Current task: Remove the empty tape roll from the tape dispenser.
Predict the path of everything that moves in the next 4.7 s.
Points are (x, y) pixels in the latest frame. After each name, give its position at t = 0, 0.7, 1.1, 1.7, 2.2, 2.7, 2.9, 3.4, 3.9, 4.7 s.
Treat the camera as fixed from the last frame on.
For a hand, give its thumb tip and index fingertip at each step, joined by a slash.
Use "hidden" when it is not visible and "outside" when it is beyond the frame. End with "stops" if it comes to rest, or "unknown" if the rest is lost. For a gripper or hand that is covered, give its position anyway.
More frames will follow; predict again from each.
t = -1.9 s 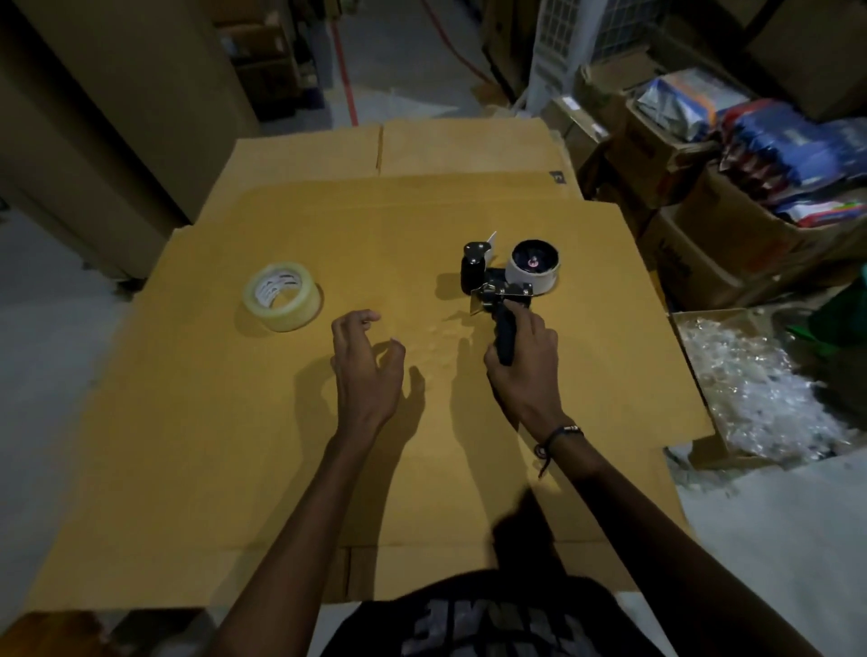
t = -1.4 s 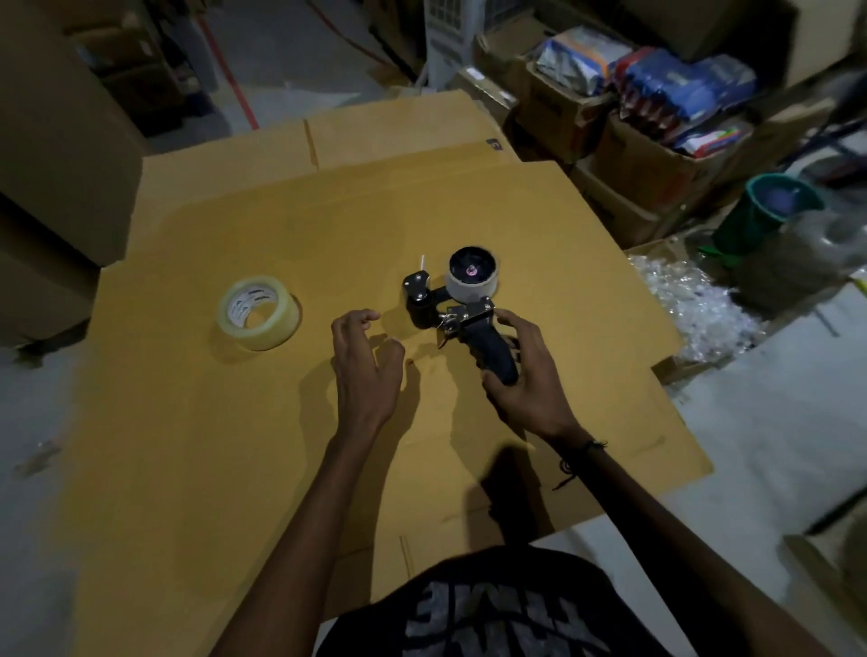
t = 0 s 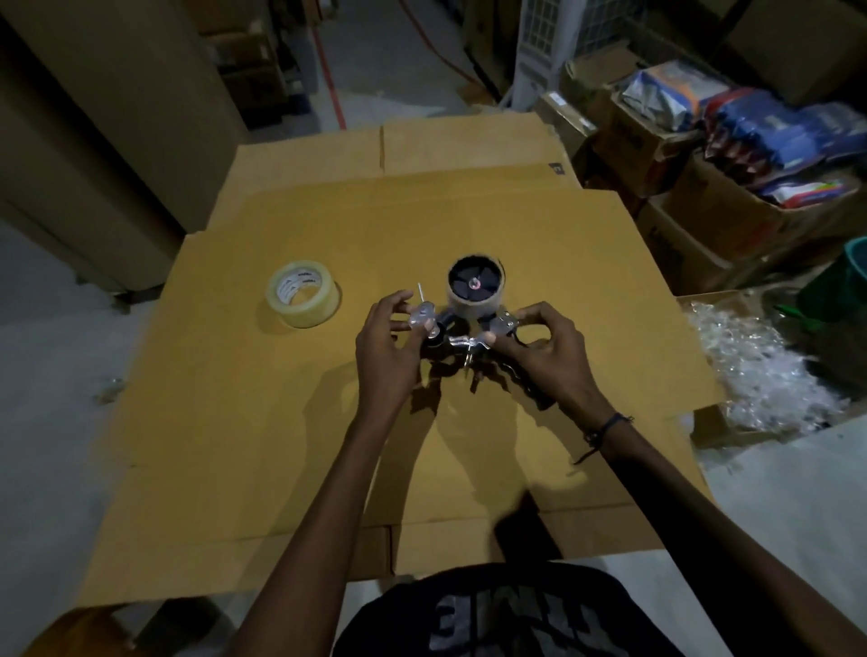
black tape dispenser gun: (477, 335) (458, 349) (451, 349) (452, 319) (462, 377) (464, 378) (464, 380) (466, 383) (473, 382) (463, 393)
empty white tape core: (475, 286) (459, 298) (422, 302) (424, 267) (457, 329) (461, 330) (469, 332) (460, 333) (464, 332) (455, 342)
left hand: (427, 319)/(412, 293) (414, 357)/(400, 326) (386, 335)/(368, 315) (393, 313)/(369, 283) (417, 348)/(397, 309) (428, 357)/(406, 317) (430, 352)/(411, 318) (428, 361)/(411, 328) (453, 316)/(445, 302) (449, 334)/(439, 322)
right hand: (487, 337)/(510, 326) (467, 357)/(489, 344) (452, 369)/(488, 315) (456, 338)/(486, 287) (479, 363)/(498, 345) (486, 371)/(498, 355) (489, 376)/(504, 362) (494, 379)/(502, 363) (483, 327)/(493, 317) (466, 338)/(489, 316)

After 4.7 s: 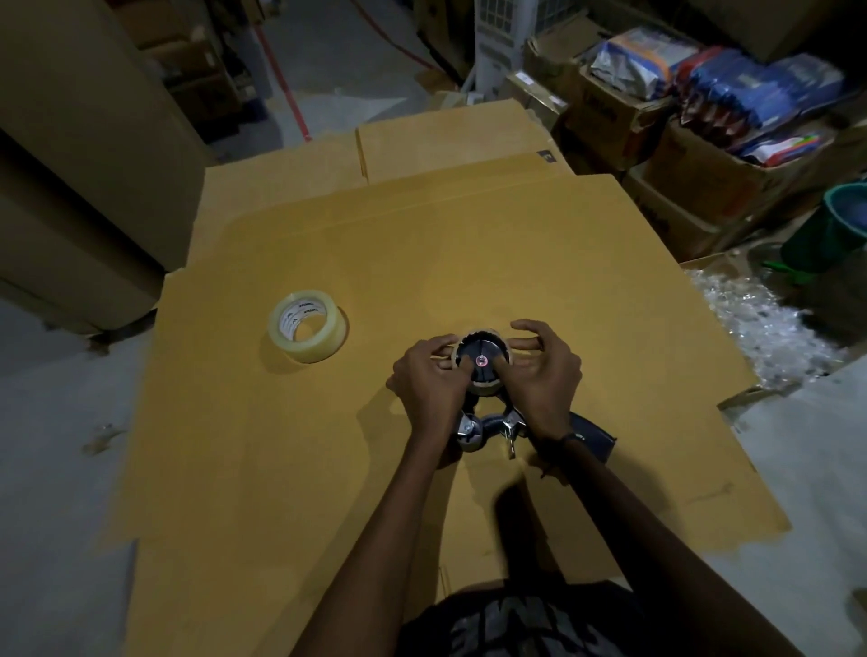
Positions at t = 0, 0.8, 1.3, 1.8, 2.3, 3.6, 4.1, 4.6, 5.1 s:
black tape dispenser gun: (499, 415) (509, 410) (514, 412) (527, 384) (492, 389) (485, 368) (478, 356) (511, 345) (524, 344)
empty white tape core: (482, 362) (482, 359) (483, 359) (510, 318) (477, 326) (393, 323) (408, 324) (418, 320) (437, 322)
left hand: (476, 355)/(461, 341) (486, 364)/(458, 337) (512, 378)/(469, 327) (517, 354)/(488, 290) (471, 367)/(453, 297) (397, 360)/(372, 296) (409, 361)/(386, 298) (420, 358)/(395, 296) (439, 360)/(415, 294)
right hand: (493, 355)/(513, 328) (539, 373)/(546, 359) (543, 402)/(550, 388) (525, 399)/(562, 355) (514, 366)/(519, 297) (513, 350)/(506, 306) (500, 330)/(496, 287) (536, 347)/(567, 281) (550, 327)/(573, 285)

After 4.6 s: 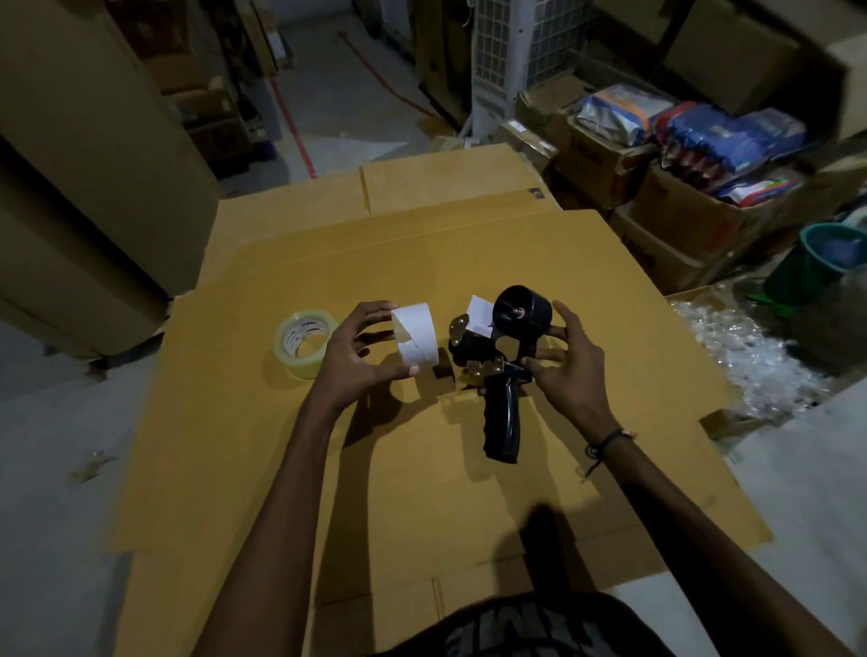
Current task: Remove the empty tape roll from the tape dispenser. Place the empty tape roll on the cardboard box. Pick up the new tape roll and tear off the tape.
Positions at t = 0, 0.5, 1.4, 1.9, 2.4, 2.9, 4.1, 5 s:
black tape dispenser gun: (501, 360) (515, 360) (519, 372) stops
empty white tape core: (415, 335) (431, 336) (450, 341) (468, 333) (429, 325) (355, 297) (275, 308) (278, 308)
full clear tape roll: (306, 343) (306, 343) (306, 343) (306, 343) (306, 343) (309, 343) (310, 350) (369, 417)
left hand: (416, 370)/(394, 312) (434, 371)/(412, 311) (465, 368)/(427, 300) (457, 334)/(407, 286) (409, 347)/(377, 303) (298, 341)/(278, 316) (259, 345)/(247, 310) (342, 449)/(320, 395)
right hand: (525, 362)/(553, 301) (539, 344)/(559, 306) (476, 372)/(470, 309) (491, 357)/(477, 302) (429, 349)/(431, 293) (342, 319)/(357, 270) (277, 332)/(288, 277) (348, 462)/(379, 368)

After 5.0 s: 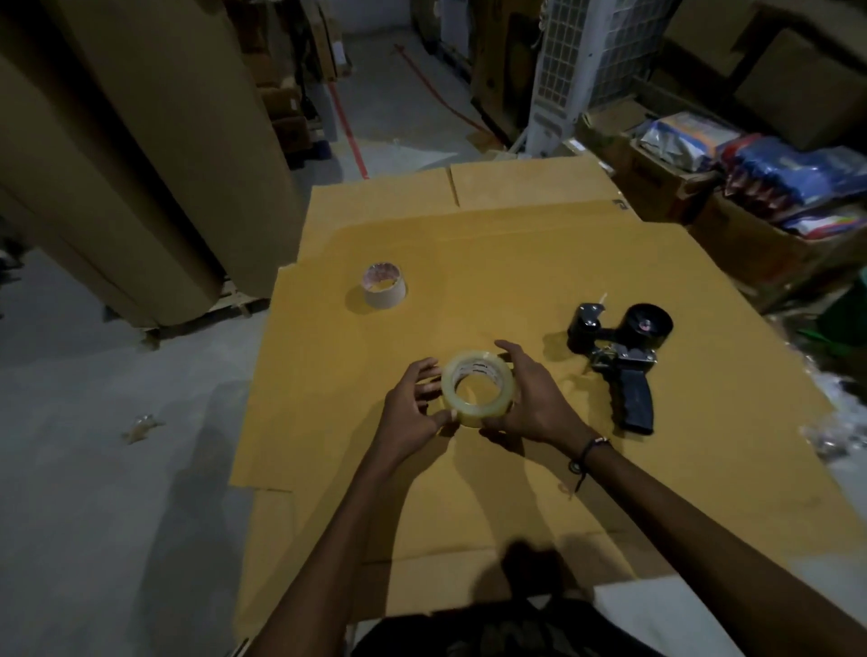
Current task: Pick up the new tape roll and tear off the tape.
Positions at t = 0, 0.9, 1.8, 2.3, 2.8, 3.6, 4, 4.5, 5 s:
full clear tape roll: (477, 387) (583, 311) (631, 281) (588, 282) (586, 277) (598, 275) (599, 275) (600, 263) (594, 264)
left hand: (458, 412)/(438, 362) (564, 321)/(556, 290) (627, 275)/(624, 267) (583, 269)/(572, 253) (582, 256)/(569, 249) (598, 267)/(580, 266) (598, 260)/(579, 268) (595, 255)/(579, 270) (592, 254)/(574, 262)
right hand: (470, 422)/(494, 343) (599, 312)/(615, 256) (635, 323)/(650, 226) (593, 327)/(612, 229) (589, 325)/(612, 222) (609, 320)/(622, 226) (612, 317)/(621, 228) (604, 295)/(624, 213) (604, 294)/(618, 217)

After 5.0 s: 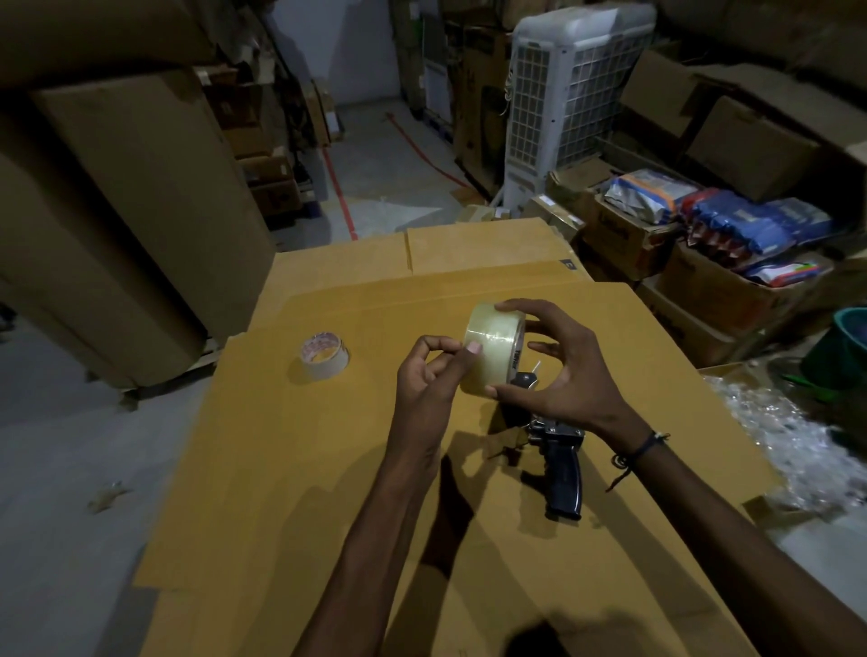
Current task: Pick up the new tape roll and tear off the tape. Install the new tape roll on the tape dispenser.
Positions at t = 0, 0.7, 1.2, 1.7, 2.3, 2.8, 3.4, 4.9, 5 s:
black tape dispenser gun: (553, 429) (553, 429) (553, 429) (553, 429) (553, 429) (553, 429) (553, 429) (567, 446) (574, 454)
full clear tape roll: (492, 350) (492, 352) (494, 352) (504, 358) (514, 373) (507, 401) (487, 437) (498, 479) (498, 479)
left hand: (476, 345)/(463, 351) (486, 354)/(468, 337) (470, 349)/(455, 338) (465, 354)/(466, 348) (447, 354)/(456, 365) (440, 372)/(445, 389) (414, 425)/(418, 434) (527, 422)/(526, 397) (539, 432)/(537, 407)
right hand: (491, 385)/(505, 305) (505, 364)/(515, 303) (486, 369)/(527, 310) (486, 375)/(524, 315) (510, 406)/(527, 329) (510, 437)/(519, 353) (480, 479)/(501, 384) (593, 502)/(584, 446) (606, 508)/(593, 452)

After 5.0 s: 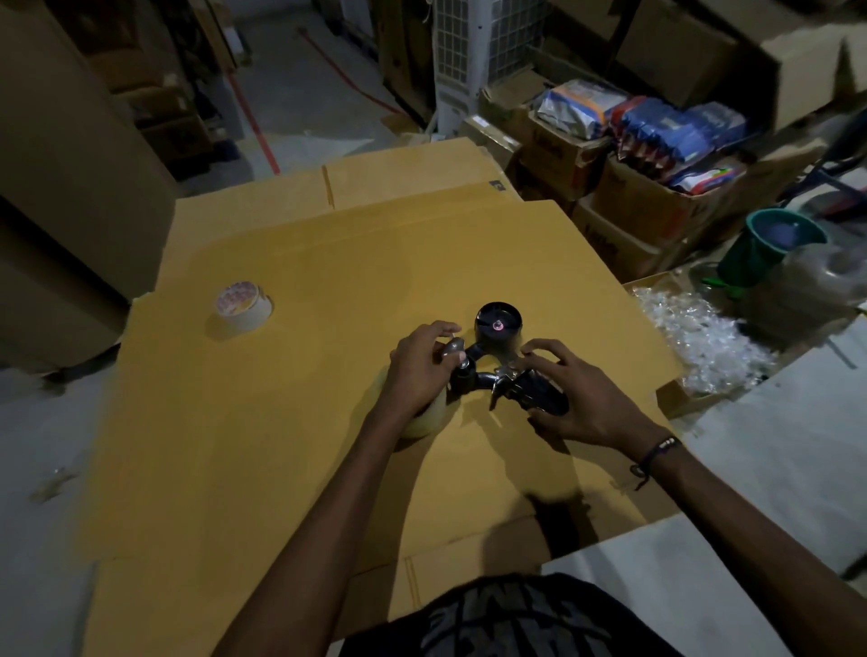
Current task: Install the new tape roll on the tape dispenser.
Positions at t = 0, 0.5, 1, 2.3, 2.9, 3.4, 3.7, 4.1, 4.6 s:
black tape dispenser gun: (499, 370) (517, 375) stops
full clear tape roll: (423, 410) (423, 410) (423, 410) (441, 327) (511, 306) (506, 311) stops
left hand: (463, 354)/(461, 329) (475, 349)/(463, 324) (425, 328)/(423, 318) (407, 338)/(406, 312) (455, 299)/(447, 295) (448, 306)/(443, 302) (448, 310)/(447, 304) (461, 311)/(459, 284) (472, 318)/(477, 286)
right hand: (528, 414)/(515, 366) (539, 375)/(528, 335) (505, 330)/(503, 290) (448, 371)/(437, 278) (506, 345)/(500, 258) (492, 351)/(503, 256) (494, 346)/(510, 283) (487, 344)/(509, 283) (488, 341)/(515, 280)

